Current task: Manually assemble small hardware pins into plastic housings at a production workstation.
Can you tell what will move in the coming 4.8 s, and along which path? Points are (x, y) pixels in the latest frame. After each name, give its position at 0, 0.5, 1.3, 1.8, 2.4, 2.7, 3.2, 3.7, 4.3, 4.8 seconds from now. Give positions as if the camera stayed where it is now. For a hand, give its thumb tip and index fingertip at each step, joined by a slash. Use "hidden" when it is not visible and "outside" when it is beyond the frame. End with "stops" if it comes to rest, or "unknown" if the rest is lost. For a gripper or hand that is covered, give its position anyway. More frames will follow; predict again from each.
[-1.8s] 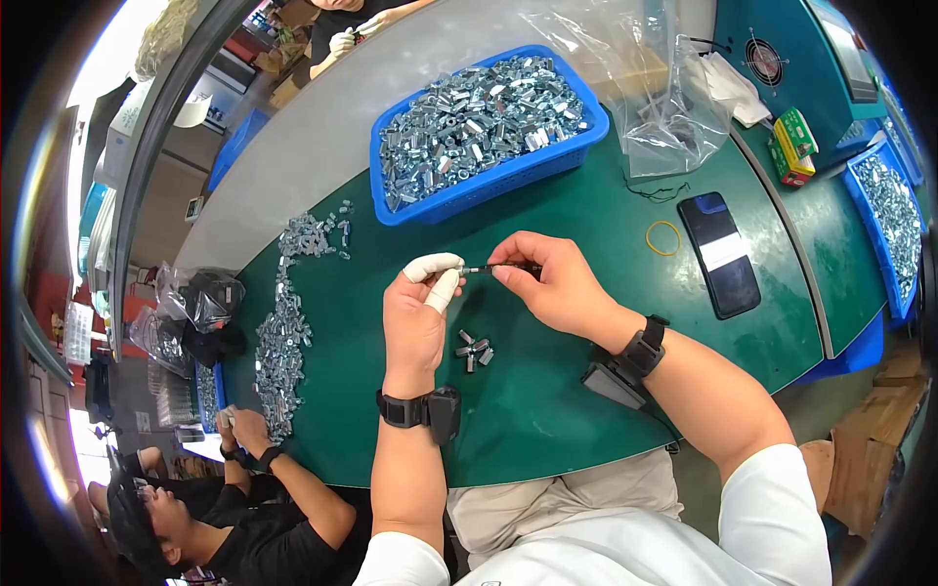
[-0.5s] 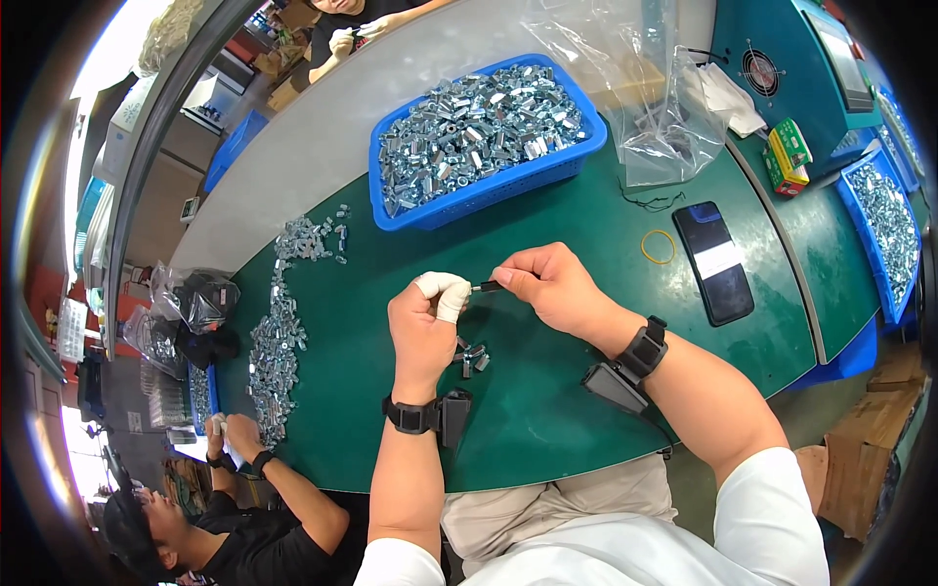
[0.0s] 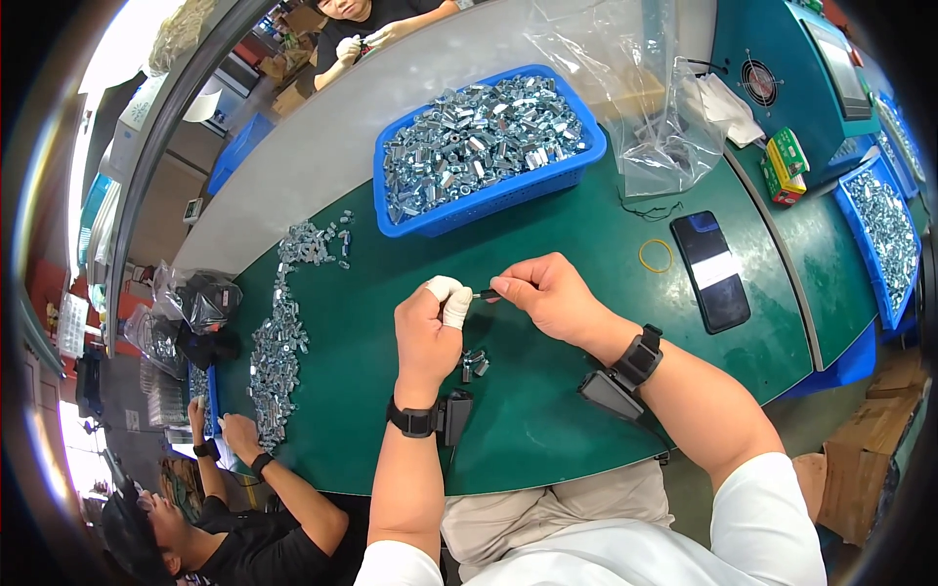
black metal-tipped gauge tool: (492, 294) (488, 286) (489, 276) (492, 258) (492, 291) (489, 299) (485, 308) (482, 303) (488, 280) (490, 273)
silver hex coupling nut: hidden hidden (471, 351) (451, 297) (458, 295) (458, 300) (460, 310) (453, 303) (418, 225) hidden
left hand: (468, 290)/(458, 296) (390, 180)/(399, 177) (487, 370)/(480, 351) (456, 304)/(456, 292) (452, 299)/(451, 286) (453, 307)/(450, 290) (456, 308)/(456, 309) (461, 303)/(452, 301) (432, 223)/(429, 217) (424, 260)/(418, 250)
right hand: (494, 284)/(492, 300) (495, 277)/(491, 291) (498, 270)/(489, 278) (503, 261)/(491, 264) (496, 294)/(492, 290) (490, 299)/(492, 303) (490, 301)/(491, 309) (492, 300)/(487, 315) (495, 281)/(491, 290) (496, 269)/(490, 280)

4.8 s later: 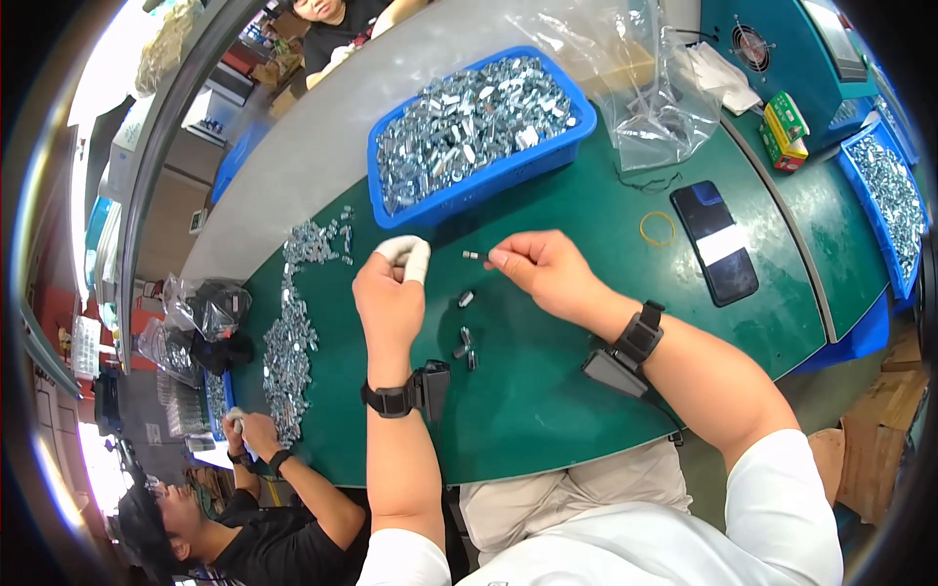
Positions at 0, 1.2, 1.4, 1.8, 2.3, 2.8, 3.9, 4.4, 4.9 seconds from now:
black metal-tipped gauge tool: (488, 259) (496, 282) (498, 279) (494, 282) (486, 288) (484, 280) (487, 262) (491, 265) (498, 271)
silver hex coupling nut: (466, 299) (460, 290) (465, 290) (462, 289) (462, 293) (453, 285) hidden hidden hidden
silver hex coupling nut: (466, 335) (466, 335) (466, 335) (466, 335) (466, 335) (466, 335) (460, 329) (453, 264) (464, 276)
left hand: (422, 251)/(416, 241) (461, 295)/(461, 282) (464, 295)/(465, 284) (456, 287)/(459, 288) (462, 288)/(458, 285) (457, 282)/(455, 283) (466, 339)/(457, 323) (444, 266)/(445, 251) (457, 277)/(455, 265)
right hand: (494, 255)/(488, 267) (495, 287)/(495, 281) (494, 279)/(495, 276) (493, 281)/(495, 284) (490, 281)/(489, 294) (489, 273)/(488, 286) (494, 258)/(492, 269) (496, 265)/(493, 263) (492, 273)/(492, 271)

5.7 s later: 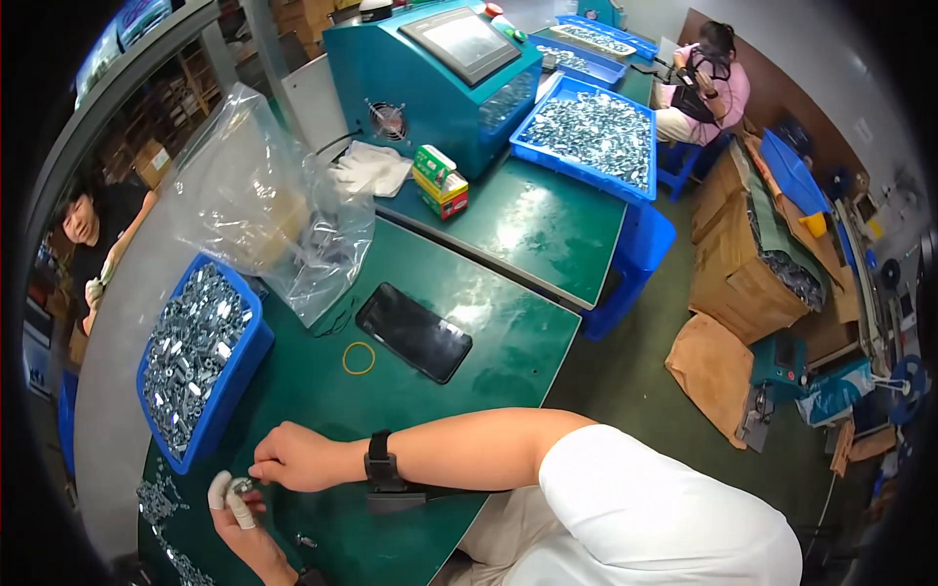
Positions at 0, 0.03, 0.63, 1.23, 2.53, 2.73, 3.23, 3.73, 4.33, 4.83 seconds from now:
silver hex coupling nut: (297, 540) (297, 540) (297, 540) (297, 540) (297, 540) (297, 540) (294, 529) (269, 481) (250, 475) (257, 481)
left hand: (230, 485)/(233, 477) (233, 486)/(238, 482) (234, 489)/(248, 499) (232, 489)/(237, 485) (156, 371)/(148, 360) (166, 414)/(156, 405) (320, 531)/(300, 519) (283, 482)/(274, 473) (251, 479)/(245, 469) (255, 485)/(251, 479)
right hand: (256, 471)/(271, 480) (257, 472)/(271, 481) (257, 481)/(274, 489) (253, 480)/(273, 493) (263, 454)/(273, 464) (263, 451)/(272, 462) (261, 449)/(270, 460) (262, 446)/(269, 457) (270, 463)/(265, 462) (265, 466)/(275, 481)

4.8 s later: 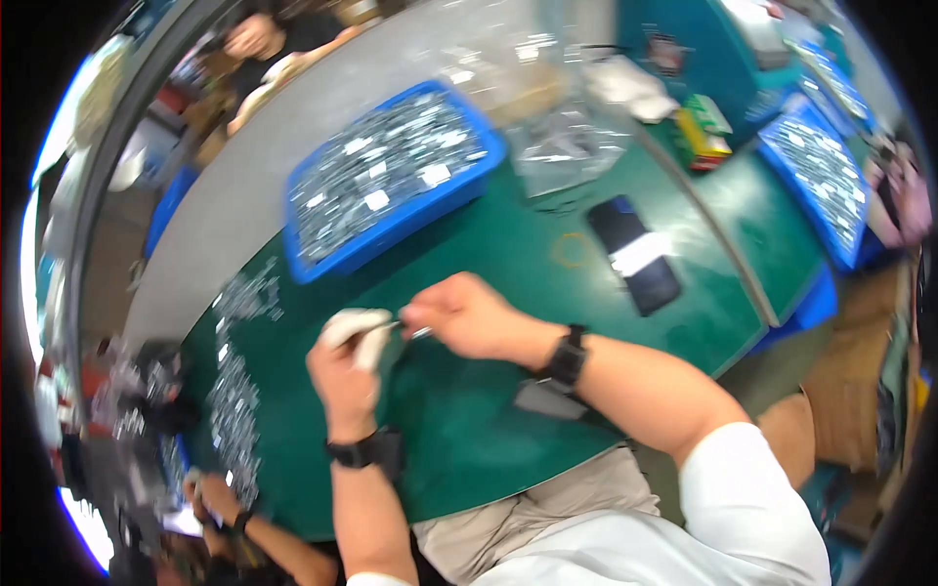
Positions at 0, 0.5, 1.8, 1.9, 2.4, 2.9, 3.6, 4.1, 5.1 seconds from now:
black metal-tipped gauge tool: (402, 322) (385, 329) (407, 297) (406, 297) (406, 275) (401, 313) (387, 325) (393, 325) (400, 324)
silver hex coupling nut: (390, 324) (365, 331) hidden hidden hidden hidden hidden hidden hidden
silver hex coupling nut: (421, 333) (421, 333) (421, 333) (421, 333) (412, 332) (378, 327) (379, 334) (385, 336) (389, 337)
left hand: (382, 327)/(382, 319) (350, 322)/(358, 335) (351, 157)/(345, 142) (343, 184)/(336, 170) (414, 336)/(408, 323) (358, 328)/(364, 319) (365, 333)/(369, 327) (374, 337)/(370, 326) (379, 339)/(375, 327)
right hand: (407, 313)/(407, 332) (393, 319)/(401, 335) (412, 293)/(413, 304) (413, 293)/(414, 304) (415, 276)/(411, 287) (397, 325)/(399, 321) (395, 330)/(402, 329) stops

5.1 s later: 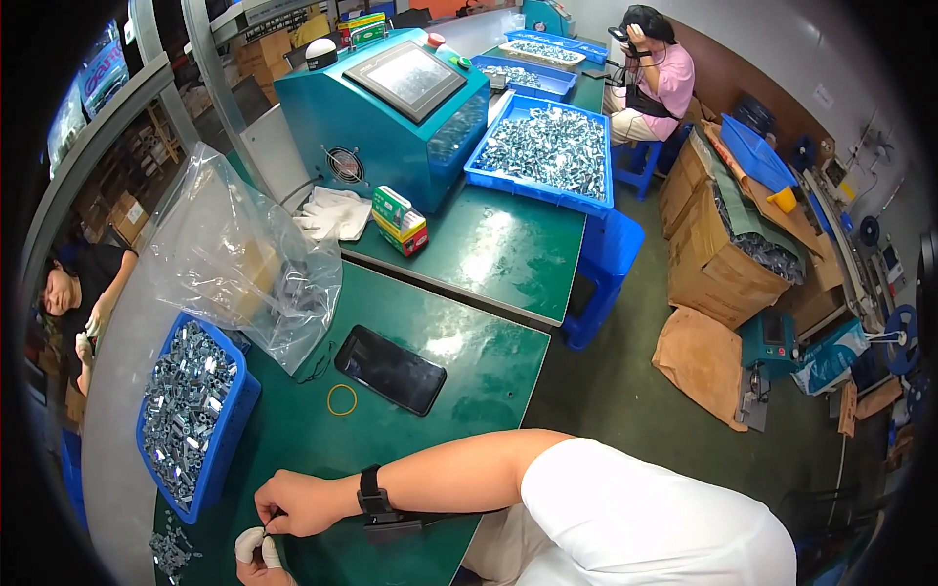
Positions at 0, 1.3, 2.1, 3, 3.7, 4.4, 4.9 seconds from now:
black metal-tipped gauge tool: (271, 520) (275, 529) (273, 512) (292, 523) (268, 563) (266, 564) (267, 573)
left hand: (266, 538)/(259, 531) (256, 532)/(268, 537) (151, 466)/(149, 457) (287, 534)/(289, 526) (273, 584)/(269, 580) outside/(266, 584) outside
right hand: (269, 527)/(278, 524) (275, 522)/(287, 530) (271, 509)/(278, 515) (293, 517)/(298, 518) (399, 377)/(378, 330) (400, 384)/(388, 334) (438, 400)/(411, 375)

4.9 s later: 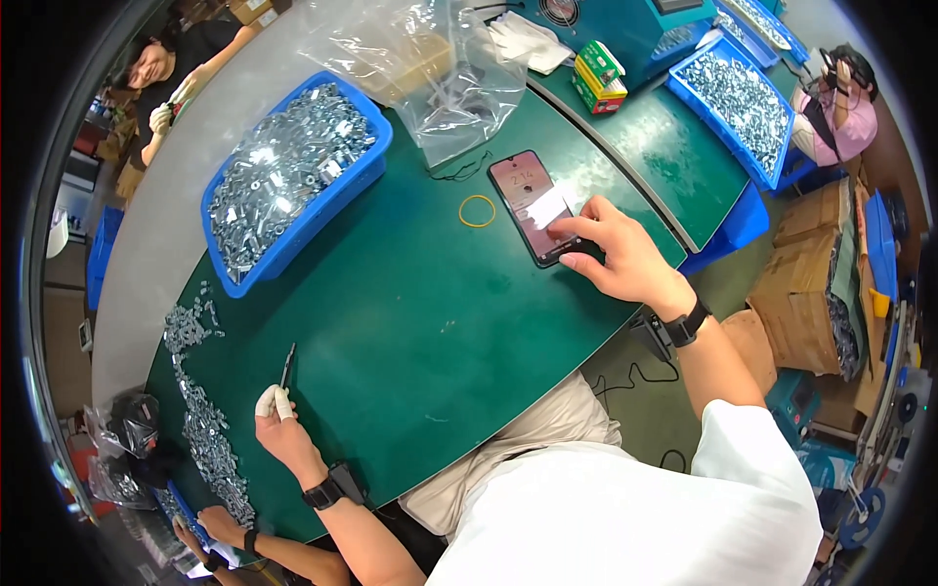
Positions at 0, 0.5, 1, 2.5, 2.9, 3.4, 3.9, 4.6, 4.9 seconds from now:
right hand: (572, 255)/(561, 219) (573, 220)/(560, 192) (586, 227)/(567, 211) (555, 219)/(536, 207) (574, 237)/(557, 225) (582, 223)/(567, 204) (577, 238)/(561, 226) (592, 215)/(580, 211) (590, 217)/(579, 213)

